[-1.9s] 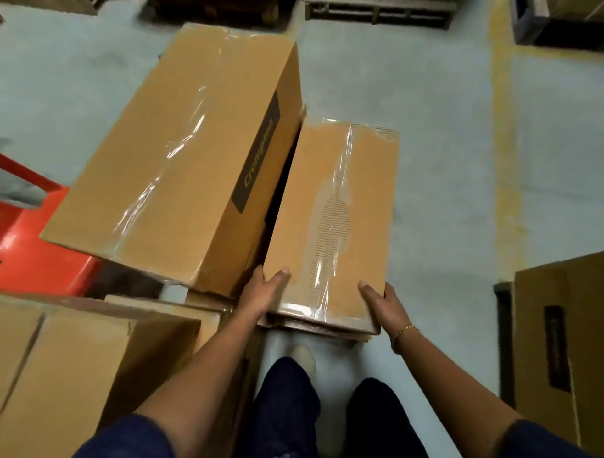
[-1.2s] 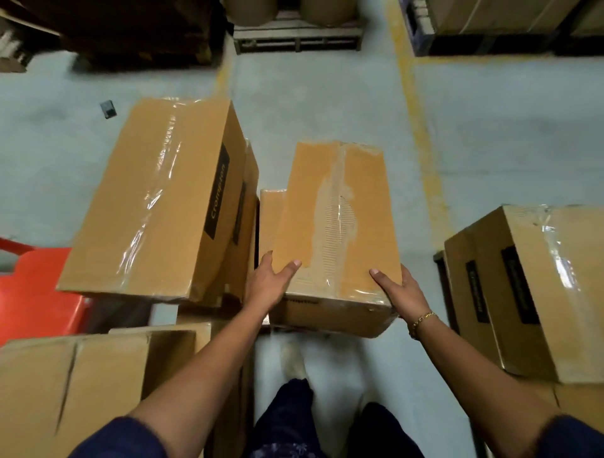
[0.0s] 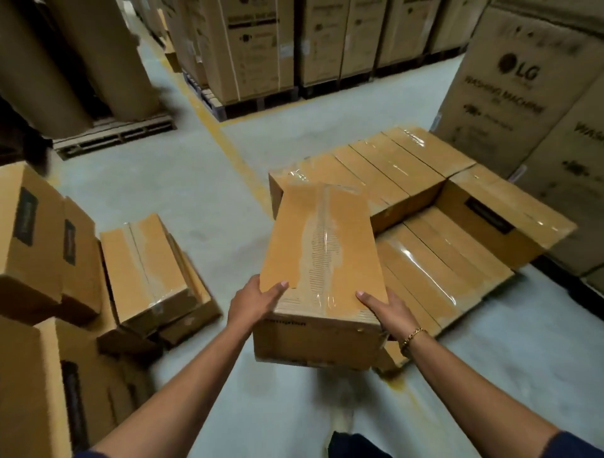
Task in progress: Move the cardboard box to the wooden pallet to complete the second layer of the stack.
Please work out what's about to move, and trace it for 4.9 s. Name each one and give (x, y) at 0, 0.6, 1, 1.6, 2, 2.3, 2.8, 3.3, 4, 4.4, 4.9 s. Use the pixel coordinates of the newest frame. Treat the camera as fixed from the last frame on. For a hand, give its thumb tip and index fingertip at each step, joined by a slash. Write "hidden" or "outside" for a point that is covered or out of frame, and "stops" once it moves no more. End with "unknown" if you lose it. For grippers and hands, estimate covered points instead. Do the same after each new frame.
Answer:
cardboard box with torn patch on top: (323, 264) (511, 291) (550, 269) (545, 232) (541, 230) (528, 238) (515, 237) (508, 241) (496, 232) (487, 223) (485, 221)
left hand: (286, 279)/(268, 279) (490, 299)/(441, 293) (537, 275)/(487, 277) (546, 243)/(520, 256) (565, 244)/(525, 261) (560, 259)/(524, 270) (563, 276)/(525, 271) (560, 294)/(516, 272) (543, 286)/(505, 270) (526, 276)/(488, 263) (524, 276)/(486, 262)
right hand: (358, 290)/(369, 284) (569, 320)/(559, 318) outside/(596, 285) (589, 237)/(578, 238) (587, 233)/(572, 230) (573, 249)/(559, 243) (579, 274)/(556, 247) (576, 281)/(553, 255) (560, 270)/(543, 243) (546, 258)/(534, 231) (545, 257)/(533, 231)

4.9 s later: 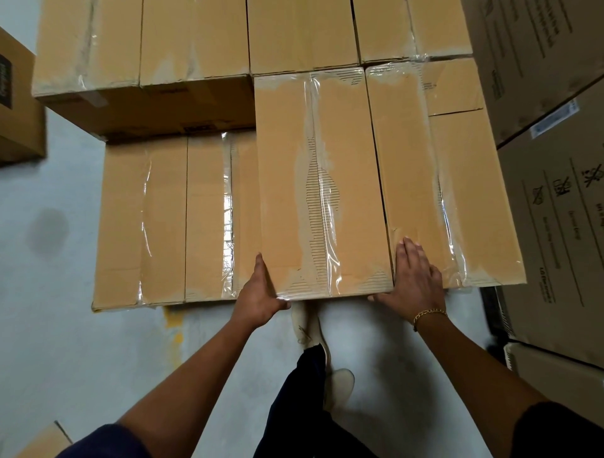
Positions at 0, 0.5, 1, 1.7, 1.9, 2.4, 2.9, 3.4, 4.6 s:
cardboard box with torn patch on top: (321, 179) (319, 179) (320, 180) (251, 170) stops
left hand: (292, 306)/(256, 251) (293, 306)/(256, 251) (290, 272)/(255, 230) (24, 398)/outside outside unknown
right hand: (366, 297)/(402, 242) (367, 297)/(401, 243) (381, 281)/(414, 237) (316, 350)/(383, 207) (60, 400)/(160, 169) unknown

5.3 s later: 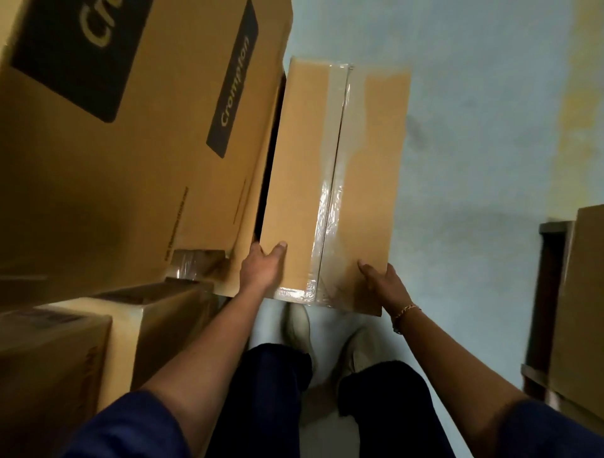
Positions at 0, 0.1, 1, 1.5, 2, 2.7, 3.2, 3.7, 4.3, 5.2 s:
cardboard box with dark center seam: (334, 184) (337, 180) outside hidden hidden hidden outside outside outside outside

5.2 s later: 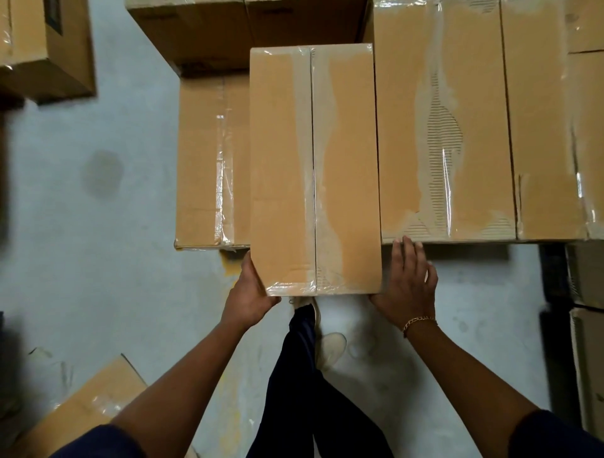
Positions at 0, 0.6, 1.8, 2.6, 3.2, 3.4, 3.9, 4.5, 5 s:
cardboard box with dark center seam: (314, 170) (314, 135) (315, 129) (323, 122) stops
left hand: (283, 296)/(255, 249) (280, 259)/(250, 214) (280, 249)/(246, 196) outside unknown
right hand: (367, 289)/(398, 245) (359, 258)/(397, 206) (363, 246)/(392, 204) (161, 279)/(226, 169) outside outside outside outside outside/(3, 10)

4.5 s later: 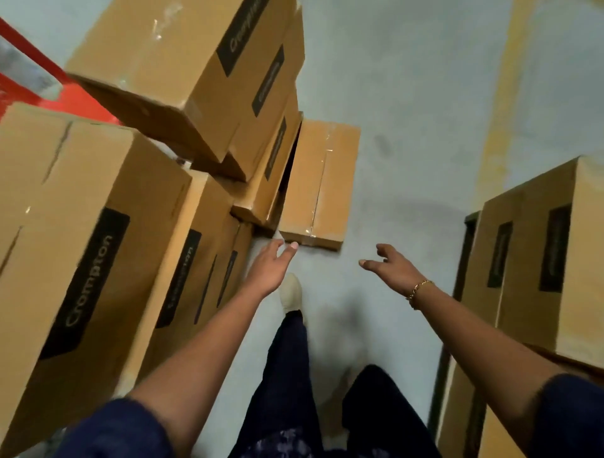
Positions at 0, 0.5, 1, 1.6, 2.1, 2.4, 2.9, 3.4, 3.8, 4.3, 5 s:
cardboard box with clear tape strip: (321, 184) (321, 184) (322, 182) (350, 164) (430, 156) (511, 258) outside outside outside outside outside
left hand: (294, 241)/(285, 238) (296, 208)/(286, 214) (295, 209)/(288, 214) (313, 177)/(301, 186) (359, 164)/(340, 174) (411, 289)/(377, 269) outside outside outside outside outside
right hand: (360, 259)/(376, 245) (335, 223)/(351, 223) (331, 215)/(338, 221) (372, 190)/(379, 198) (468, 232)/(472, 240) (548, 426)/(547, 408) outside outside outside outside outside

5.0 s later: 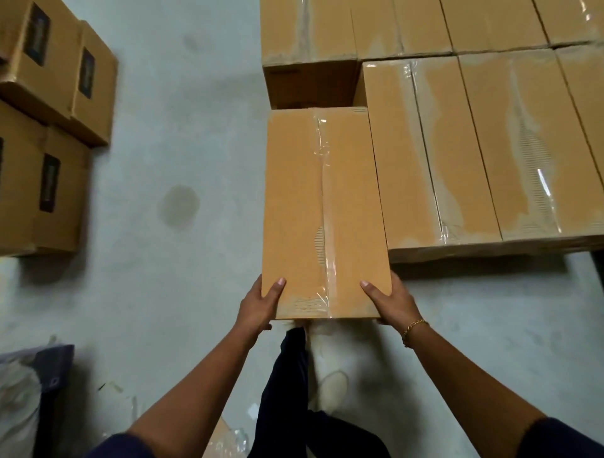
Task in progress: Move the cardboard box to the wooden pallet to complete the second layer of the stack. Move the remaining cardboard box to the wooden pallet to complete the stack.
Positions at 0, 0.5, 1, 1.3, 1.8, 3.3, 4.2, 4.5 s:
cardboard box with clear tape strip: (324, 212) (326, 211) (327, 200) (326, 180) (323, 158) (316, 179) stops
left hand: (281, 276)/(274, 273) (310, 328)/(278, 282) (300, 308)/(278, 266) (298, 287)/(277, 245) (298, 260)/(274, 220) (219, 166)/(190, 146) unknown
right hand: (363, 281)/(377, 270) (359, 325)/(381, 277) (372, 308)/(398, 260) (368, 285)/(398, 233) (368, 256)/(390, 218) (440, 236)/(486, 154) outside outside

